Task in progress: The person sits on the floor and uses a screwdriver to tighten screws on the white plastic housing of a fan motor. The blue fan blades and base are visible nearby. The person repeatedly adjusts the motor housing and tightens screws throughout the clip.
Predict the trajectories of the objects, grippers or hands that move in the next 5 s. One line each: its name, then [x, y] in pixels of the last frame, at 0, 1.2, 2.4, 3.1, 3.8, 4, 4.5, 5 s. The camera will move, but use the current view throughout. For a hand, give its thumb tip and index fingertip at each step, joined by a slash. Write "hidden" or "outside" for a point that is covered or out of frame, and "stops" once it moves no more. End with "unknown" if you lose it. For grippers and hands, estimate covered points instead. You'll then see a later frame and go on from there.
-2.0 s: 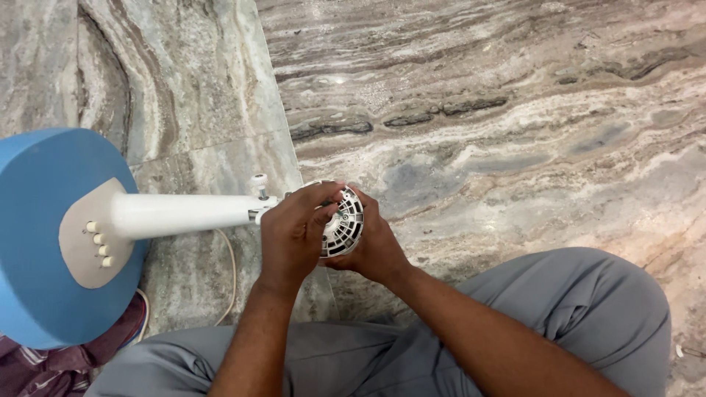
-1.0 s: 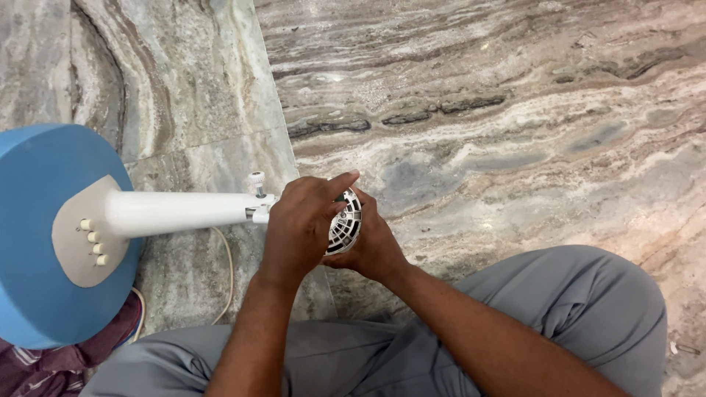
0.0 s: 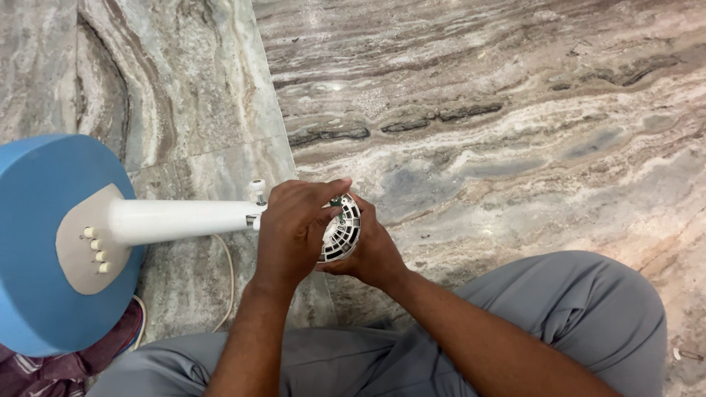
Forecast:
green-handled screwdriver: [334, 204] [336, 203] [319, 210] [340, 207] [334, 198] [332, 195] [325, 197] [340, 198]
left hand: [339, 208]/[343, 187] [346, 206]/[344, 189] [348, 210]/[328, 199] [354, 207]/[344, 187] [340, 199]/[349, 186] [341, 199]/[344, 186] [336, 202]/[339, 177] [350, 204]/[353, 173]
right hand: [318, 269]/[351, 194] [317, 262]/[349, 192] stops

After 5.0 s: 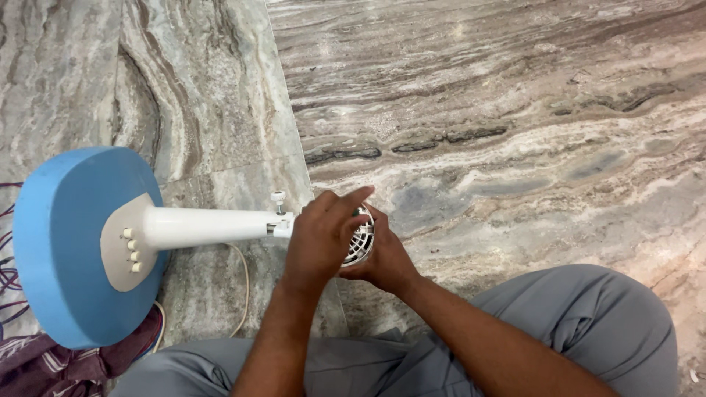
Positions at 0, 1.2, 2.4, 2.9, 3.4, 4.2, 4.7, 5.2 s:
white table fan with blue base: [192, 226] [195, 226] [181, 243] [181, 243] [181, 243] [181, 243] [199, 221] [198, 215]
green-handled screwdriver: [356, 213] hidden [145, 314] outside outside [272, 248] [300, 227] [303, 227]
left hand: [366, 219]/[369, 190] [362, 221]/[365, 195] [172, 298]/[163, 291] outside outside [296, 247]/[289, 242] [321, 223]/[320, 217] [324, 226]/[323, 224]
right hand: [333, 272]/[366, 204] [338, 271]/[368, 202] outside/[206, 351] outside outside [365, 254]/[362, 234] [360, 209]/[357, 192] [361, 214]/[353, 197]

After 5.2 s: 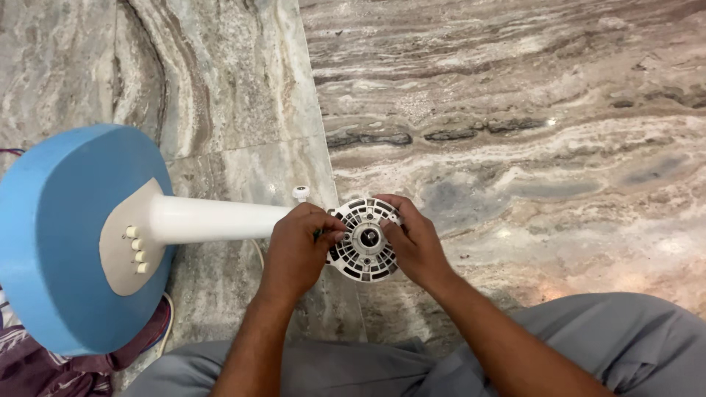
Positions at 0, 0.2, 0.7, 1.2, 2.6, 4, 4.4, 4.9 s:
green-handled screwdriver: [318, 234] [319, 234] [323, 236] [327, 238] [319, 217] hidden [333, 230] [326, 221]
left hand: [341, 234]/[341, 230] [342, 234]/[342, 231] [347, 238]/[346, 233] [346, 240]/[344, 233] [336, 220]/[319, 191] [347, 230]/[362, 190] [353, 229]/[352, 203] [345, 224]/[339, 201]
right hand: [384, 220]/[375, 199] [372, 240]/[379, 185] [359, 290]/[371, 185] [359, 294]/[372, 191] [357, 288]/[359, 202] [356, 289]/[367, 195] stops

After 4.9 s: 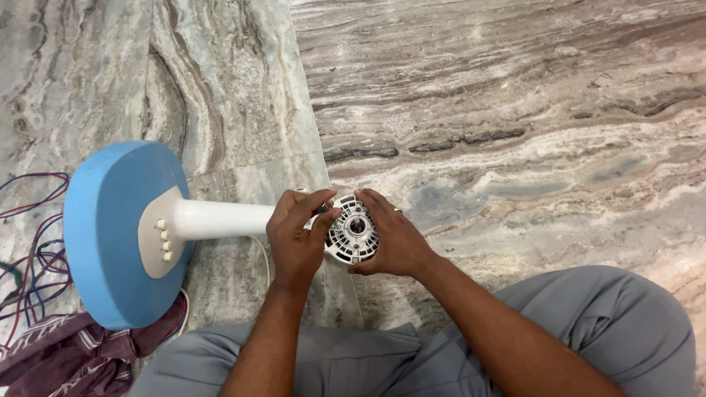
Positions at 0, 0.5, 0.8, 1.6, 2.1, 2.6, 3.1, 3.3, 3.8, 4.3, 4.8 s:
left hand: [339, 210]/[334, 191] [341, 211]/[340, 187] [334, 211]/[338, 182] [332, 210]/[338, 188] [321, 202]/[327, 181] [332, 206]/[340, 186] [329, 208]/[335, 193] [336, 211]/[333, 196] [338, 216]/[341, 199] [331, 205]/[327, 187] [337, 208]/[334, 192]

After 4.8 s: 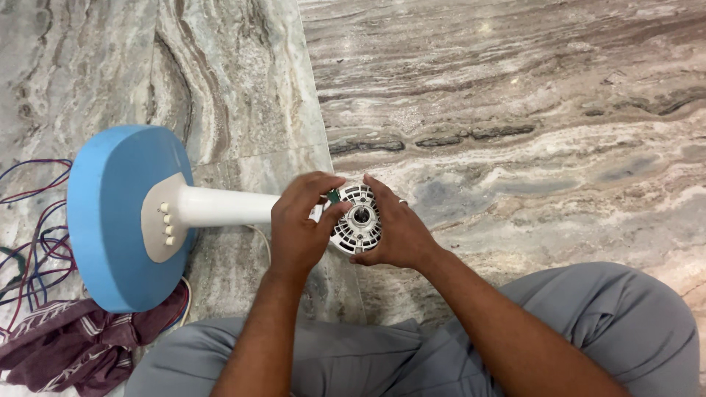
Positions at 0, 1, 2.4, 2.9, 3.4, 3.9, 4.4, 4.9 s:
left hand: [342, 197]/[339, 181] [338, 202]/[333, 172] [339, 205]/[341, 172] [331, 196]/[326, 168] [334, 191]/[327, 172] [342, 200]/[332, 180] [335, 194]/[329, 172] [342, 198]/[338, 180]

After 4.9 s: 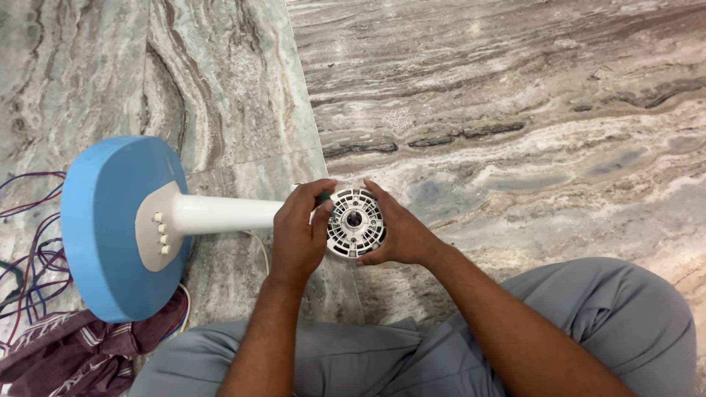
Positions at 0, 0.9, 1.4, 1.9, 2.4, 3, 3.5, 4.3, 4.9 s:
left hand: [336, 202]/[333, 185] [329, 203]/[326, 185] [339, 206]/[332, 183] [337, 207]/[338, 182] [336, 206]/[336, 180] [337, 199]/[335, 172] [338, 201]/[337, 172] [341, 210]/[338, 186] [319, 214]/[314, 197]

